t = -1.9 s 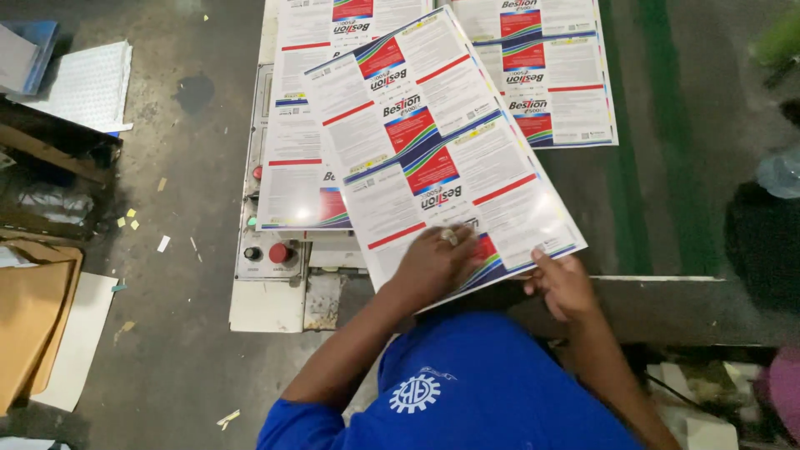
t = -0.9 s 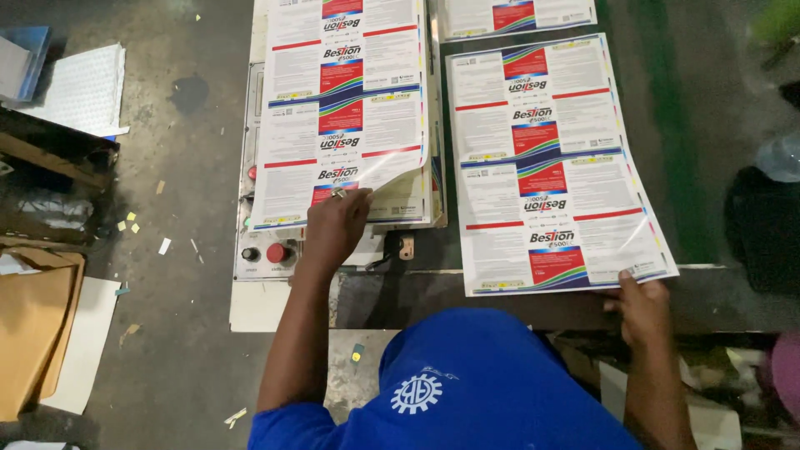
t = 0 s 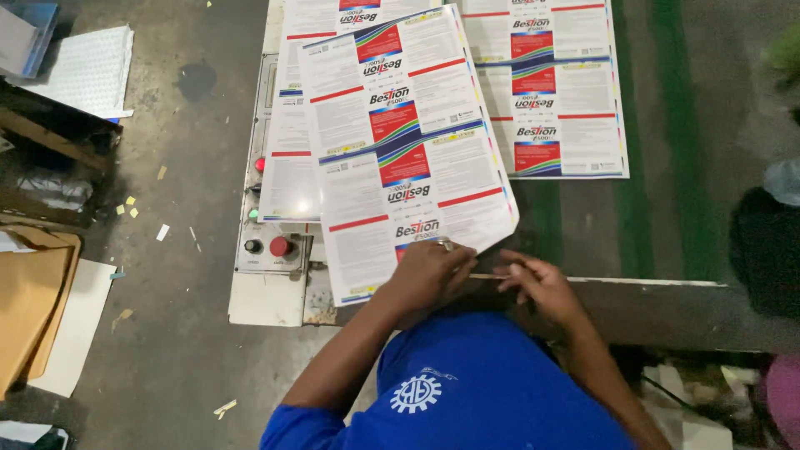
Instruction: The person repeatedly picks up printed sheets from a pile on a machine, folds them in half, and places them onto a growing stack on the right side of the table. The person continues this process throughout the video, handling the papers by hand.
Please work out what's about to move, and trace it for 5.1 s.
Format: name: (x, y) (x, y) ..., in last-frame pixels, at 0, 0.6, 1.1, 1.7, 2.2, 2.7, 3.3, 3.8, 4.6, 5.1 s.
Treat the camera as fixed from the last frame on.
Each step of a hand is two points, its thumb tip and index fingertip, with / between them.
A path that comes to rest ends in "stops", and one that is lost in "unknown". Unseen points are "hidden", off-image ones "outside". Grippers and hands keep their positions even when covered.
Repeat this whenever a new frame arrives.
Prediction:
printed Bestion label sheet: (400, 148) (458, 163) (537, 168) (568, 173) (539, 104) (520, 4) outside outside hidden hidden
printed Bestion label sheet: (290, 112) (290, 112) (290, 112) (290, 112) (359, 100) (345, 85) (431, 56) (550, 80) outside outside
printed Bestion label sheet: hidden hidden hidden hidden hidden hidden (301, 97) (301, 97) (358, 97) (440, 123)
left hand: (471, 266)/(470, 256) (430, 245)/(426, 224) (386, 230)/(370, 198) (371, 235)/(366, 206) (367, 232)/(368, 221) (353, 228)/(357, 223) (481, 229)/(480, 202) (399, 233)/(380, 188) (393, 217)/(398, 198) (454, 230)/(447, 203)
right hand: (516, 267)/(507, 251) (568, 257)/(561, 252) (628, 277)/(625, 270) (653, 292)/(650, 285) (597, 209)/(595, 204) (572, 81)/(565, 82) (495, 210)/(485, 199) (588, 210)/(585, 206) (538, 165)/(535, 154) (536, 216)/(533, 206)

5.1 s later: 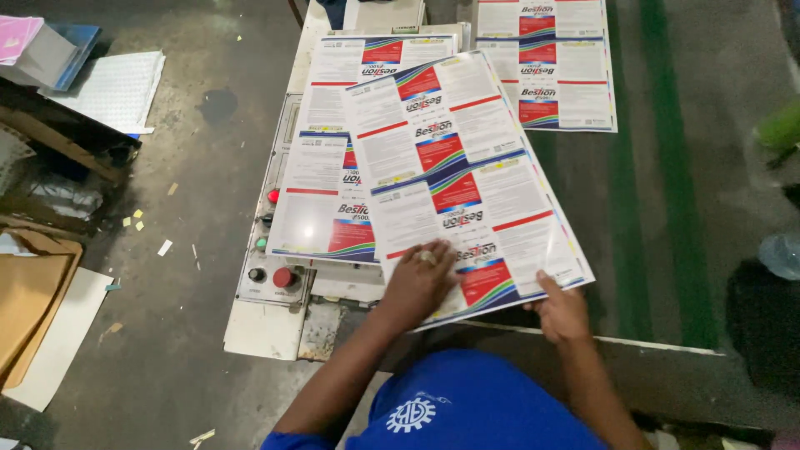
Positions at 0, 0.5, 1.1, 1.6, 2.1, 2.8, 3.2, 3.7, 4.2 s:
printed Bestion label sheet: (452, 179) (546, 205) (552, 154) (557, 101) (544, 34) (556, 6) (556, 6) hidden hidden
printed Bestion label sheet: (322, 148) (322, 148) (384, 148) (381, 138) (385, 120) (486, 141) (562, 141) (548, 77) (557, 34)
printed Bestion label sheet: hidden hidden hidden hidden hidden (404, 88) (404, 88) (412, 92) (450, 147)
left hand: (456, 282)/(451, 255) (395, 268)/(394, 243) (392, 270)/(394, 256) (384, 264)/(391, 251) (377, 256)/(383, 238) (470, 269)/(465, 241) (404, 266)/(402, 240) (390, 253)/(396, 238) (503, 289)/(505, 262)
right hand: (538, 275)/(536, 263) (615, 314)/(623, 301) (609, 243)/(613, 233) (605, 181)/(610, 173) (583, 108)/(588, 106) (563, 256)/(562, 247) (612, 247)/(610, 244) (591, 158)/(590, 154) (508, 273)/(502, 259)

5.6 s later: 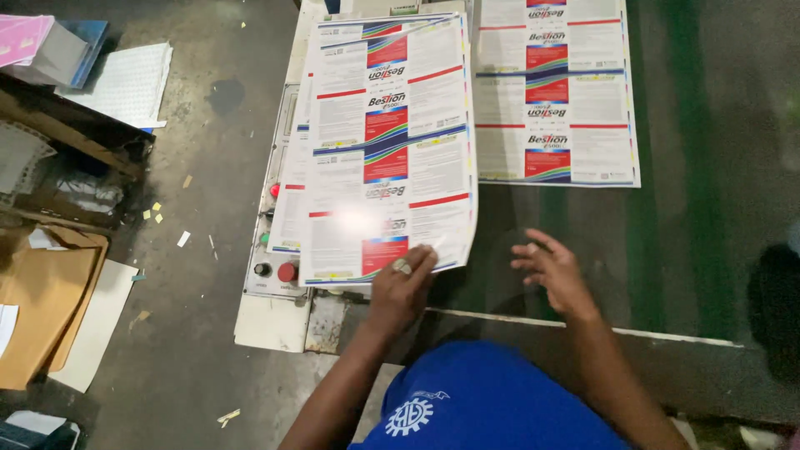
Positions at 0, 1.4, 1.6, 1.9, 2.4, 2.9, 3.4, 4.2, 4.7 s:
printed Bestion label sheet: (388, 146) (547, 161) (548, 144) (553, 180) (553, 180) hidden hidden hidden hidden
printed Bestion label sheet: (291, 181) (368, 144) (369, 150) (410, 182) (522, 201) (551, 228) (547, 159) (578, 118) hidden
printed Bestion label sheet: hidden hidden hidden (304, 230) (304, 230) (304, 230) (343, 233) (497, 214) (561, 245)
left hand: (428, 271)/(433, 255) (376, 257)/(380, 243) (378, 262)/(383, 247) (473, 297)/(475, 277) (411, 282)/(382, 236) (386, 272)/(373, 241) (363, 258)/(366, 252) (409, 269)/(388, 237) (368, 258)/(372, 248)
right hand: (531, 247)/(528, 232) (607, 250)/(609, 241) (606, 253)/(610, 243) (506, 298)/(499, 281) (606, 318)/(608, 306) (619, 349)/(622, 340) (602, 278)/(597, 266) (590, 324)/(592, 312) (625, 368)/(629, 356)

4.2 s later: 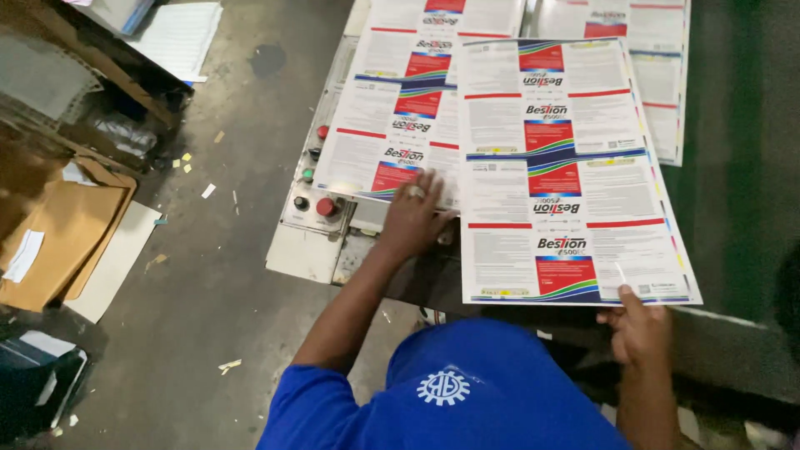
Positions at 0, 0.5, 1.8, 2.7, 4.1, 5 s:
printed Bestion label sheet: (555, 160) (609, 202) (644, 84) hidden hidden hidden
printed Bestion label sheet: (416, 85) (428, 94) (525, 166) (596, 207) (656, 72) hidden
printed Bestion label sheet: hidden hidden (397, 76) (445, 93) (584, 180) (594, 175)
printed Bestion label sheet: hidden hidden hidden hidden (427, 82) (439, 99)
left hand: (453, 214)/(437, 179) (418, 195)/(423, 185) (480, 236)/(480, 210) (439, 205)/(442, 196) (440, 226)/(425, 183) (441, 210)/(440, 198)
right hand: (623, 289)/(625, 280) (651, 338)/(655, 328) (606, 282)/(611, 267) (640, 337)/(645, 328) (647, 326)/(642, 316) (632, 305)/(630, 298)

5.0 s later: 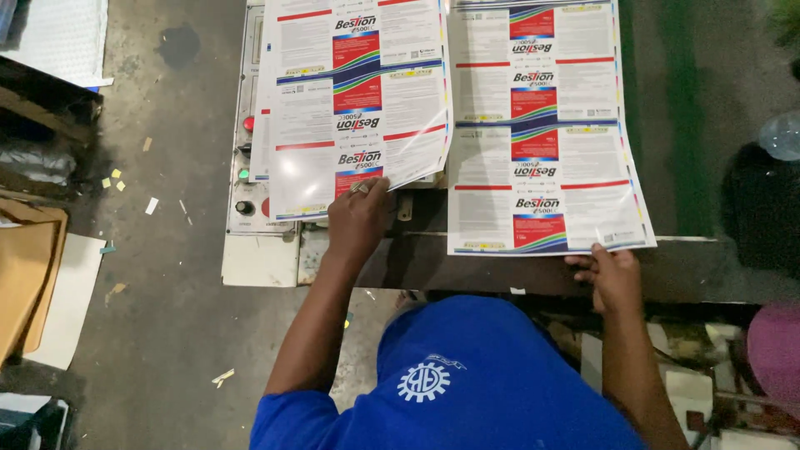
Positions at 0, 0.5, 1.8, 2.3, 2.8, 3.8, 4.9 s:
printed Bestion label sheet: (536, 126) (558, 89) hidden hidden hidden hidden hidden
printed Bestion label sheet: (359, 76) (411, 106) (539, 162) (536, 102) (536, 102) hidden hidden
printed Bestion label sheet: hidden (289, 80) (356, 73) (378, 91) (464, 115) (536, 159) (569, 63)
printed Bestion label sheet: hidden hidden (263, 132) (263, 132) (263, 132) (347, 64) (443, 151)
left hand: (388, 194)/(385, 182) (467, 239)/(474, 212) (381, 193)/(384, 177) (401, 219)/(404, 193) (500, 254)/(499, 226) (369, 172)/(368, 158) (504, 257)/(508, 235)
right hand: (595, 245)/(592, 238) (533, 247)/(526, 227) (606, 286)/(603, 276) (595, 234)/(600, 222) (533, 237)/(531, 221) (601, 281)/(598, 273) (520, 250)/(510, 241)

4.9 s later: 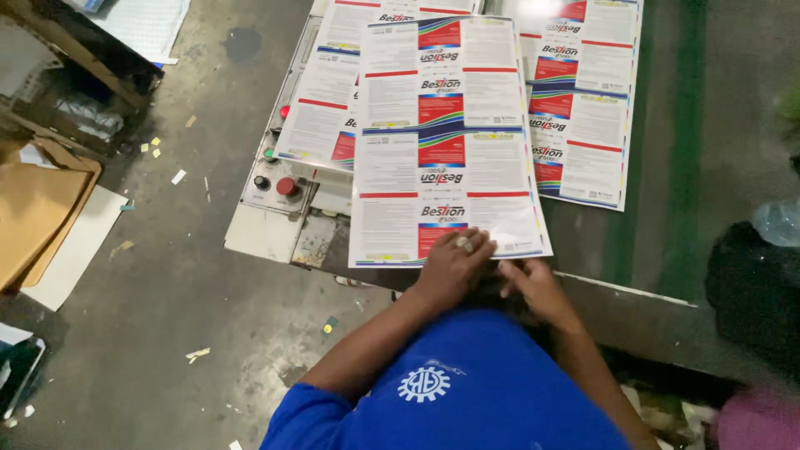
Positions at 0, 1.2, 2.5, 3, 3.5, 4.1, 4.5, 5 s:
printed Bestion label sheet: (441, 134) (554, 177) (522, 21) (522, 21) (522, 21) hidden hidden hidden
printed Bestion label sheet: (329, 75) (372, 74) (352, 55) (461, 104) (536, 151) (538, 107) (544, 52) outside
printed Bestion label sheet: hidden hidden (370, 66) (370, 66) (370, 66) (370, 66) (370, 66) (402, 87)
left hand: (485, 263)/(493, 242) (376, 163)/(372, 158) (387, 190)/(393, 172) (348, 183)/(343, 165) (256, 193)/(244, 195) (250, 190)/(232, 193) (389, 219)/(374, 171) (420, 204)/(432, 182)
right hand: (505, 266)/(497, 258) (610, 306)/(615, 298) (536, 196)/(538, 183) (550, 229)/(557, 214) (598, 279)/(604, 268) (589, 228)/(589, 222) (593, 152)/(587, 151) (492, 225)/(489, 205)

